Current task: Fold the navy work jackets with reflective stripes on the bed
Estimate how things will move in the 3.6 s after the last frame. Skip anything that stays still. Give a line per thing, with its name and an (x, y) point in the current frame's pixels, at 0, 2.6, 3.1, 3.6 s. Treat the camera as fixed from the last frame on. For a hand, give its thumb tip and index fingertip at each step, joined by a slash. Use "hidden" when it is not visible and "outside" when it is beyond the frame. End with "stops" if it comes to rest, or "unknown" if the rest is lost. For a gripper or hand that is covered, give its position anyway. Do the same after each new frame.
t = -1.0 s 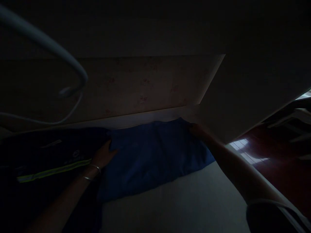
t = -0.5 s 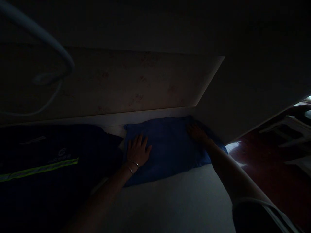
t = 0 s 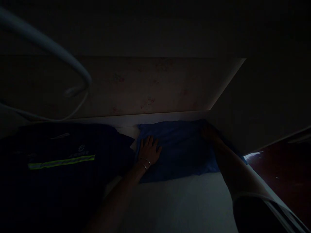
navy jacket with reflective stripes and two chest logos: (58, 181) outside (127, 232) hidden
left hand: (161, 146)/(158, 139) outside (93, 189)/(101, 176) unknown
right hand: (198, 129)/(199, 126) (197, 120)/(196, 120) (188, 142)/(193, 143) unknown

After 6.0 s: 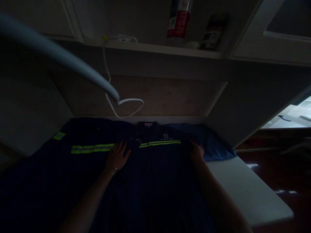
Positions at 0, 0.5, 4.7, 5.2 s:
navy jacket with reflective stripes and two chest logos: (153, 178) (154, 176) (164, 146) (190, 136)
right hand: (190, 142)/(192, 139) (179, 141)/(177, 132) (189, 134)/(188, 135) (217, 127)/(220, 127)

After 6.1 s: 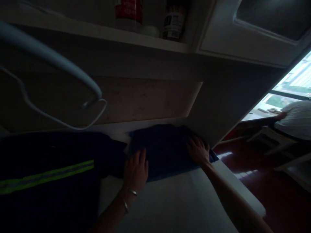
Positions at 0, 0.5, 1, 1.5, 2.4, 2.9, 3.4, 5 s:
navy jacket with reflective stripes: (49, 193) (49, 193) outside outside (109, 203) (112, 211) (96, 206) hidden
left hand: (145, 162)/(145, 150) (123, 207)/(126, 194) outside outside outside/(141, 216) (54, 184)/(64, 171) (0, 177)/(2, 173) unknown
right hand: (188, 144)/(189, 138) (171, 152)/(172, 148) (119, 155)/(122, 154) (113, 141)/(116, 143) (172, 117)/(172, 119) (164, 145)/(165, 141) (159, 144)/(158, 142) unknown

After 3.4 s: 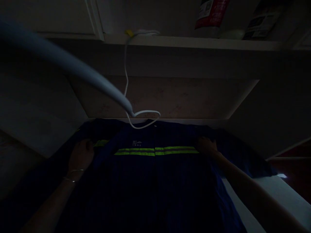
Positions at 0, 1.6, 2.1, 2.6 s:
navy jacket with reflective stripes: (155, 181) hidden (159, 186) (162, 184)

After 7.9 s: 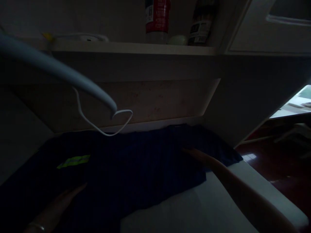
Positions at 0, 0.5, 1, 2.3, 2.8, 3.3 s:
navy jacket with reflective stripes: (138, 172) (150, 160) (195, 150) (162, 195) stops
navy jacket with reflective stripes: (56, 170) (56, 170) (56, 170) outside outside (153, 200)

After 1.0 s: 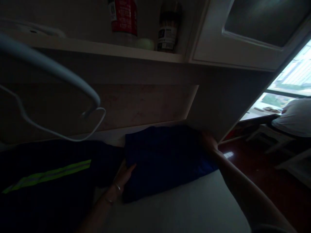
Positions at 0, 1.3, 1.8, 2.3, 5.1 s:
navy jacket with reflective stripes: (168, 161) outside stops
navy jacket with reflective stripes: (51, 188) outside outside (135, 207) outside
left hand: (136, 160)/(134, 156) outside outside (109, 201)/(112, 187) outside
right hand: (199, 136)/(199, 132) (104, 172)/(105, 170) (125, 123)/(124, 123) (180, 133)/(176, 134) outside

